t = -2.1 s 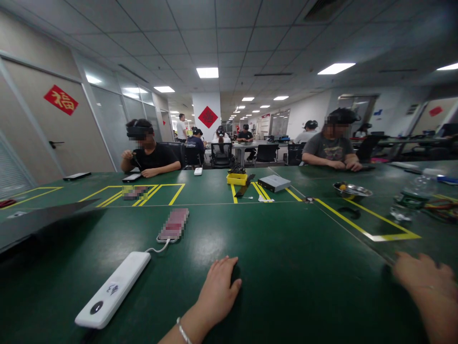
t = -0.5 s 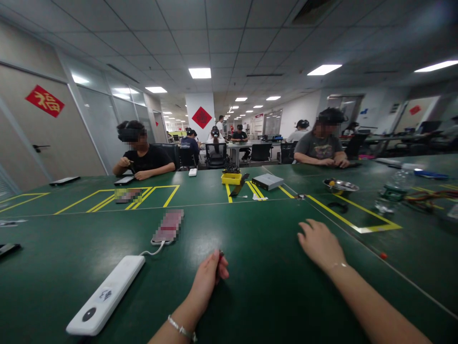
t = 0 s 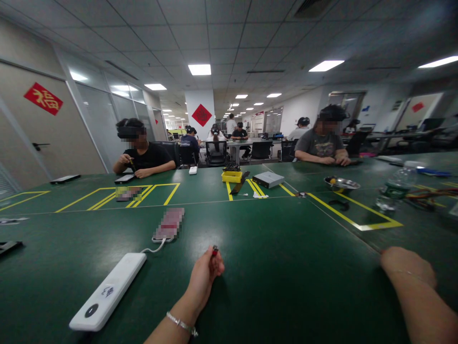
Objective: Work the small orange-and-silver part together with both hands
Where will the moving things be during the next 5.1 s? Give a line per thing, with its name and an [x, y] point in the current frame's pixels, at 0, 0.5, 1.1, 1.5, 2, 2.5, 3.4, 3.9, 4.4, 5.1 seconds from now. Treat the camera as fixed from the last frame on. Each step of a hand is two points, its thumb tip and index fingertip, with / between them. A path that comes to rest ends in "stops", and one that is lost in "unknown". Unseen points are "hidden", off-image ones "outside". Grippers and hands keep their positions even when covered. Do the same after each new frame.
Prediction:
small silver-and-dark switch part: [215, 249] [216, 250] [225, 252] [225, 256] [230, 257] [233, 259] [228, 255] [235, 247] [348, 231] [362, 248]
small orange cap: hidden hidden [232, 252] [234, 252] [236, 252] [235, 254] [232, 251] [238, 244] [287, 244] [358, 243]
left hand: [215, 246]/[220, 258] [217, 246]/[223, 256] [228, 256]/[227, 255] [228, 260]/[226, 255] [231, 264]/[232, 258] [233, 264]/[233, 261] [228, 259]/[228, 254] [231, 262]/[230, 246] [234, 273]/[236, 256] [235, 275]/[237, 253]
right hand: [387, 259]/[387, 260] [364, 244]/[361, 247] [234, 245]/[234, 254] [239, 247]/[241, 252] [239, 247]/[238, 253] [243, 249]/[232, 254] [239, 254]/[229, 249] [241, 243]/[238, 241] [340, 230]/[343, 232] [248, 258]/[240, 244]

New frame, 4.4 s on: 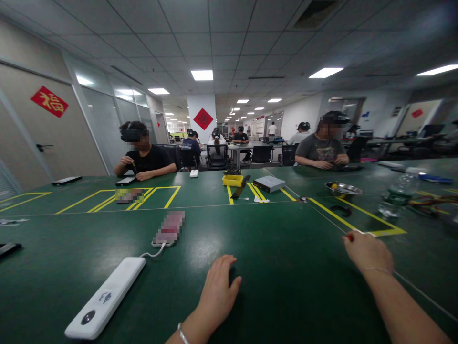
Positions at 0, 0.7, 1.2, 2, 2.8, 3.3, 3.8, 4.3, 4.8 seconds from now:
small silver-and-dark switch part: [350, 237] [365, 256] hidden hidden [243, 265] [229, 262] [229, 257] [229, 259] [232, 260]
small orange cap: [289, 251] [361, 251] [361, 251] [361, 251] [361, 251] hidden hidden hidden [239, 252]
left hand: [235, 279]/[237, 261] [235, 282]/[238, 258] [237, 289]/[240, 262] [238, 290]/[242, 266] [241, 280]/[242, 270] [229, 261]/[229, 257] [231, 261]/[229, 257] [225, 258]/[229, 259] [229, 264]/[228, 260]
right hand: [342, 237]/[345, 238] [248, 264]/[240, 250] [330, 236]/[338, 231] [352, 247]/[349, 248] [242, 268]/[243, 263] [320, 237]/[320, 228] [325, 240]/[322, 242] [232, 250]/[233, 249] [239, 253]/[238, 249]

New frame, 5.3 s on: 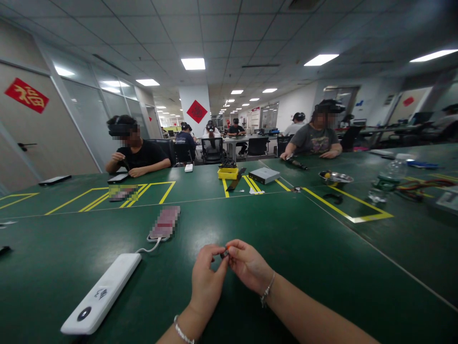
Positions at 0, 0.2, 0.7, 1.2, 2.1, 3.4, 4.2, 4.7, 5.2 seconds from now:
small silver-and-dark switch part: [225, 254] [222, 252] [220, 252] [238, 242] hidden hidden [237, 264] [231, 258] [232, 257]
small orange cap: [228, 245] [226, 246] [223, 247] [238, 237] hidden hidden [337, 237] [337, 237] hidden
left hand: [226, 258]/[226, 253] [224, 256]/[223, 252] [221, 254]/[220, 253] [225, 259]/[223, 246] [228, 267]/[232, 256] [234, 279]/[239, 260] [239, 273]/[239, 260] [234, 262]/[236, 262] [234, 262]/[235, 262]
right hand: [231, 249]/[231, 247] [233, 244]/[227, 246] [230, 249]/[222, 247] [242, 236]/[240, 233] [323, 226]/[328, 226] [344, 233]/[342, 234] [245, 249]/[245, 250] [238, 257]/[232, 254] [332, 235]/[330, 237]

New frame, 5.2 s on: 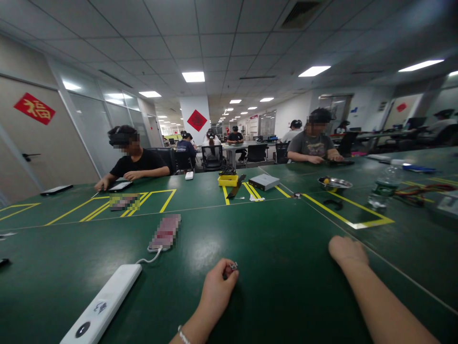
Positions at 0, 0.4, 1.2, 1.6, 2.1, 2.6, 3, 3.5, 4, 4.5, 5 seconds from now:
small silver-and-dark switch part: [233, 267] [235, 265] [239, 270] [235, 272] [235, 273] [234, 268] [229, 262] [237, 277] [231, 267] [230, 269] [230, 271]
left hand: [236, 272]/[237, 271] [236, 272]/[238, 270] [239, 279]/[240, 278] [239, 278]/[237, 278] [239, 278]/[236, 280] [239, 274]/[241, 276] [231, 264]/[239, 266] [242, 286]/[236, 279] [235, 268]/[241, 269] [238, 276]/[228, 275] [237, 278]/[225, 272]
right hand: [334, 242]/[333, 245] [290, 237]/[286, 237] [239, 264]/[238, 259] [240, 267]/[234, 266] [240, 267]/[236, 269] [241, 262]/[240, 259] [244, 255]/[240, 254] [243, 264]/[244, 260] [243, 259]/[241, 257] [245, 255]/[243, 263] [241, 269]/[243, 265]

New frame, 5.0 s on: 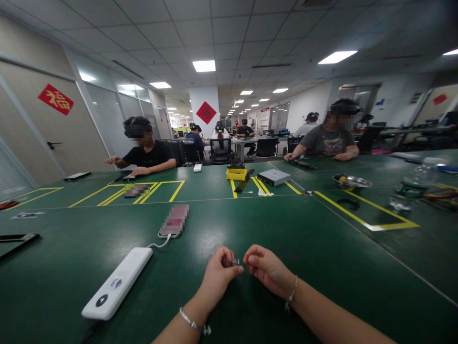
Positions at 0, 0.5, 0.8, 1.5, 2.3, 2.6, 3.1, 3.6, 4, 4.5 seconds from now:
left hand: [243, 269]/[231, 263] [236, 253]/[241, 257] [242, 265]/[236, 257] [230, 250]/[233, 272] [239, 263]/[235, 257] [234, 254]/[236, 257] [240, 263]/[233, 260] [233, 252]/[237, 257] [238, 261]/[234, 257] [233, 252]/[237, 258]
right hand: [248, 261]/[250, 258] [249, 258]/[249, 256] [249, 267]/[252, 259] [251, 246]/[251, 263] [251, 244]/[248, 259] [254, 242]/[250, 259] [248, 259]/[247, 253] [251, 247]/[249, 257] [247, 261]/[245, 254] [253, 243]/[249, 258]

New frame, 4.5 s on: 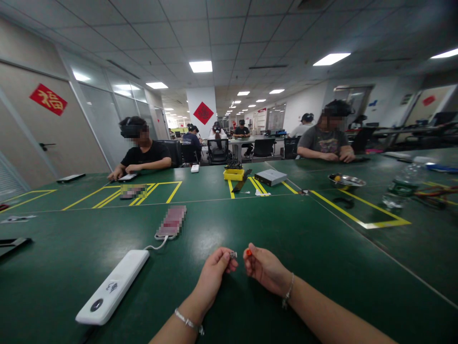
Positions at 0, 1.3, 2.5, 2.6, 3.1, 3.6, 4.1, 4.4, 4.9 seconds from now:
small silver-and-dark switch part: [233, 254] [232, 259] [237, 256] [236, 256] [239, 259] [336, 228] [356, 239] [371, 248] hidden
small orange cap: [248, 252] [247, 262] [241, 253] [240, 253] [241, 252] [335, 226] [357, 237] [372, 245] hidden
left hand: [230, 252]/[234, 258] [228, 251]/[233, 269] [235, 261]/[235, 257] [234, 260]/[235, 257] [238, 264]/[238, 258] [228, 262]/[227, 249] [228, 267]/[229, 252] [231, 265]/[233, 249] [235, 270]/[236, 253]
right hand: [250, 243]/[246, 258] [246, 255]/[244, 265] [245, 255]/[235, 250] [244, 256]/[234, 251] [241, 255]/[238, 249] [333, 227]/[335, 227] [343, 229]/[354, 224] [254, 254]/[250, 236] [340, 230]/[350, 227]

